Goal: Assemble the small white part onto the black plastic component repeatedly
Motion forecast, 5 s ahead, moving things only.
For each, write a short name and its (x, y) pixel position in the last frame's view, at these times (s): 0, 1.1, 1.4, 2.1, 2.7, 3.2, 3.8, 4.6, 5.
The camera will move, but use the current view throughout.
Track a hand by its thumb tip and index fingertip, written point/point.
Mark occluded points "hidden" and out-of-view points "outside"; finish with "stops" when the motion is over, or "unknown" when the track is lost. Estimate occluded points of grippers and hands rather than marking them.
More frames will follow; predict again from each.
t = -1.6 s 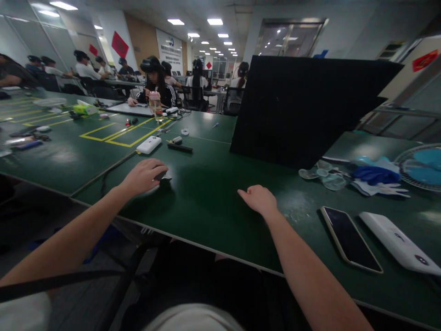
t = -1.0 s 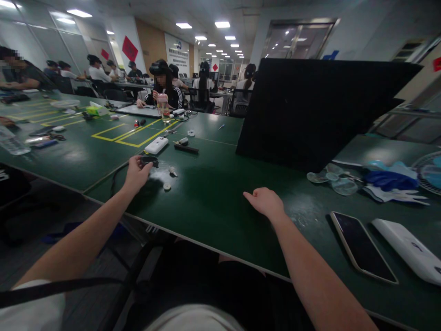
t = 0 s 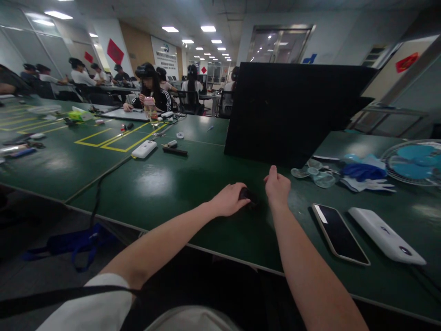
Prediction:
black plastic housing: (247, 195) (210, 188) (212, 189) (214, 188) (213, 193) (212, 193) (207, 191) (128, 171) (161, 167)
small round white gear: hidden (217, 191) (219, 188) (214, 188) (218, 195) (217, 195) (211, 193) (149, 189) (149, 189)
white plastic gear shaft: hidden hidden hidden (240, 199) (222, 189) (221, 192) (215, 192) (160, 176) (160, 176)
left hand: (247, 198)/(245, 187) (213, 196)/(215, 182) (214, 197)/(215, 184) (211, 194)/(212, 181) (216, 203)/(213, 189) (216, 202)/(213, 189) (206, 198)/(208, 185) (133, 172)/(123, 163) (161, 166)/(157, 162)
right hand: (273, 165)/(264, 181) (221, 189)/(215, 188) (224, 185)/(223, 182) (239, 202)/(235, 198) (224, 188)/(225, 184) (236, 178)/(238, 187) (235, 189)/(243, 197) stops

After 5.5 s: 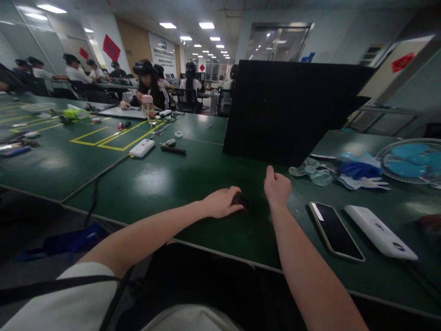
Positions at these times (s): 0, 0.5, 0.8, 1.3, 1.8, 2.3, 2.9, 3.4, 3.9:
black plastic housing: (240, 200) (197, 168) (207, 181) (208, 188) (212, 187) (209, 185) (211, 187) (209, 187) (207, 186)
small round white gear: (184, 196) (219, 203) (221, 194) (217, 191) (214, 187) (210, 185) (214, 190) (213, 189) (211, 188)
white plastic gear shaft: (158, 175) (158, 175) (174, 177) (201, 181) (227, 185) (222, 186) (217, 187) stops
left hand: (239, 206)/(238, 192) (199, 170)/(194, 163) (207, 186)/(206, 174) (210, 195)/(212, 182) (209, 193)/(209, 181) (208, 189)/(206, 179) (213, 194)/(211, 184) (212, 194)/(209, 184) (209, 192)/(206, 182)
right hand: (270, 166)/(265, 182) (219, 203)/(219, 194) (219, 196)/(219, 197) (215, 187)/(212, 184) (231, 184)/(231, 174) (227, 187)/(224, 184) (218, 180)/(213, 178) (242, 171)/(234, 175) (237, 177)/(235, 185)

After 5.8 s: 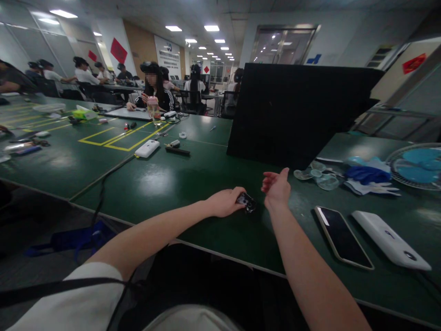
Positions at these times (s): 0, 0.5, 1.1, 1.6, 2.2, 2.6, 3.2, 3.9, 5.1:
black plastic housing: (245, 202) (202, 173) (211, 188) (214, 188) (214, 191) (213, 190) (212, 190) (214, 191) (145, 180)
white plastic gear shaft: hidden hidden hidden (234, 202) (224, 189) (225, 189) (223, 191) (225, 192) (152, 182)
left hand: (244, 207)/(246, 193) (202, 177)/(198, 166) (216, 197)/(216, 184) (213, 194)/(213, 182) (216, 199)/(215, 187) (215, 198)/(212, 187) (215, 199)/(211, 187) (216, 199)/(214, 188) (145, 186)/(153, 175)
right hand: (288, 169)/(266, 176) (218, 201)/(216, 194) (218, 189)/(213, 186) (236, 194)/(229, 188) (224, 187)/(225, 186) (225, 189)/(225, 187) (225, 190)/(223, 188) (228, 191)/(227, 192) (231, 189)/(239, 198)

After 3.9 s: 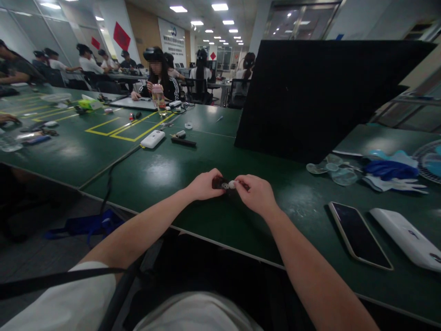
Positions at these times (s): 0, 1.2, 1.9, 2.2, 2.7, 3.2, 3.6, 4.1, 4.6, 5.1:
black plastic housing: (220, 184) (151, 171) (186, 170) (200, 170) (242, 175) (221, 173) (220, 179) (219, 174) (223, 182) (222, 183)
small round white gear: (225, 186) hidden hidden hidden (258, 202) (251, 189) (227, 180) (223, 173) (225, 183) (226, 185)
white plastic gear shaft: (232, 185) (157, 173) (243, 205) (243, 205) (243, 205) (243, 205) (243, 205) (246, 205) (243, 179) (232, 182)
left hand: (223, 192)/(221, 180) (151, 178)/(158, 167) unknown
right hand: (237, 184)/(235, 185) (239, 182)/(246, 192) (243, 176)/(247, 192) (255, 168)/(253, 186) (264, 168)/(259, 178) (249, 190)/(251, 188) (229, 184)/(228, 183) (248, 208)/(239, 201) (243, 179)/(243, 177) (237, 183)/(236, 182)

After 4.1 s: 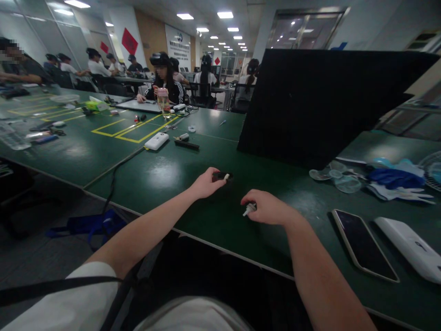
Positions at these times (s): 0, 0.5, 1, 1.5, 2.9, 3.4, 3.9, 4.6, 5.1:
black plastic housing: (221, 177) (225, 185) (224, 186) (224, 187) (201, 181) (140, 167) (165, 158) (259, 201) (219, 169)
small round white gear: (226, 177) (227, 186) (228, 188) (228, 190) (203, 184) hidden hidden hidden (246, 195)
white plastic gear shaft: (249, 209) (246, 183) (235, 185) (235, 188) (210, 186) (149, 173) hidden hidden (238, 188)
left hand: (224, 181)/(219, 173) (227, 190)/(225, 179) (228, 193)/(225, 182) (228, 195)/(226, 183) (202, 188)/(204, 175) (141, 171)/(145, 159) (167, 158)/(160, 153) (259, 205)/(258, 190) (219, 171)/(214, 162)
right hand: (250, 212)/(241, 204) (245, 183)/(245, 181) (239, 187)/(239, 186) (239, 188)/(240, 188) (245, 189)/(248, 192) (245, 190)/(248, 191) (244, 190)/(248, 192) (277, 166)/(266, 178) (240, 195)/(240, 191)

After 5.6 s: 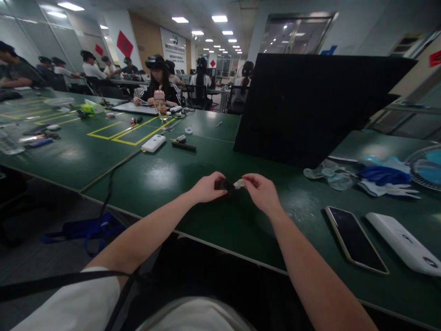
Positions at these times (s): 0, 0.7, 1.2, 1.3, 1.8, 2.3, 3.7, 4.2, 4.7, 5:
black plastic housing: (224, 186) (225, 190) (220, 181) (222, 184) (222, 185) (222, 187) (157, 156) (218, 180) (238, 184) (211, 176)
small round white gear: (237, 194) (229, 193) (220, 181) (222, 184) (225, 187) (225, 188) (167, 180) (193, 183) (220, 185) (236, 187)
white plastic gear shaft: (239, 184) (234, 184) (237, 186) (241, 183) (232, 185) (233, 187) (233, 202) stops
left hand: (225, 192)/(225, 180) (227, 199)/(229, 187) (218, 185)/(217, 175) (220, 188)/(220, 177) (225, 193)/(222, 182) (225, 193)/(223, 182) (158, 163)/(154, 152) (214, 186)/(218, 175) (234, 188)/(236, 175) (209, 182)/(211, 172)
right hand: (244, 182)/(241, 179) (238, 183)/(235, 181) (239, 188)/(235, 183) (241, 185)/(241, 180) (233, 188)/(233, 186) (240, 184)/(247, 196) (236, 192)/(241, 198) (248, 181)/(252, 192) (252, 179)/(253, 185) (234, 190)/(233, 184)

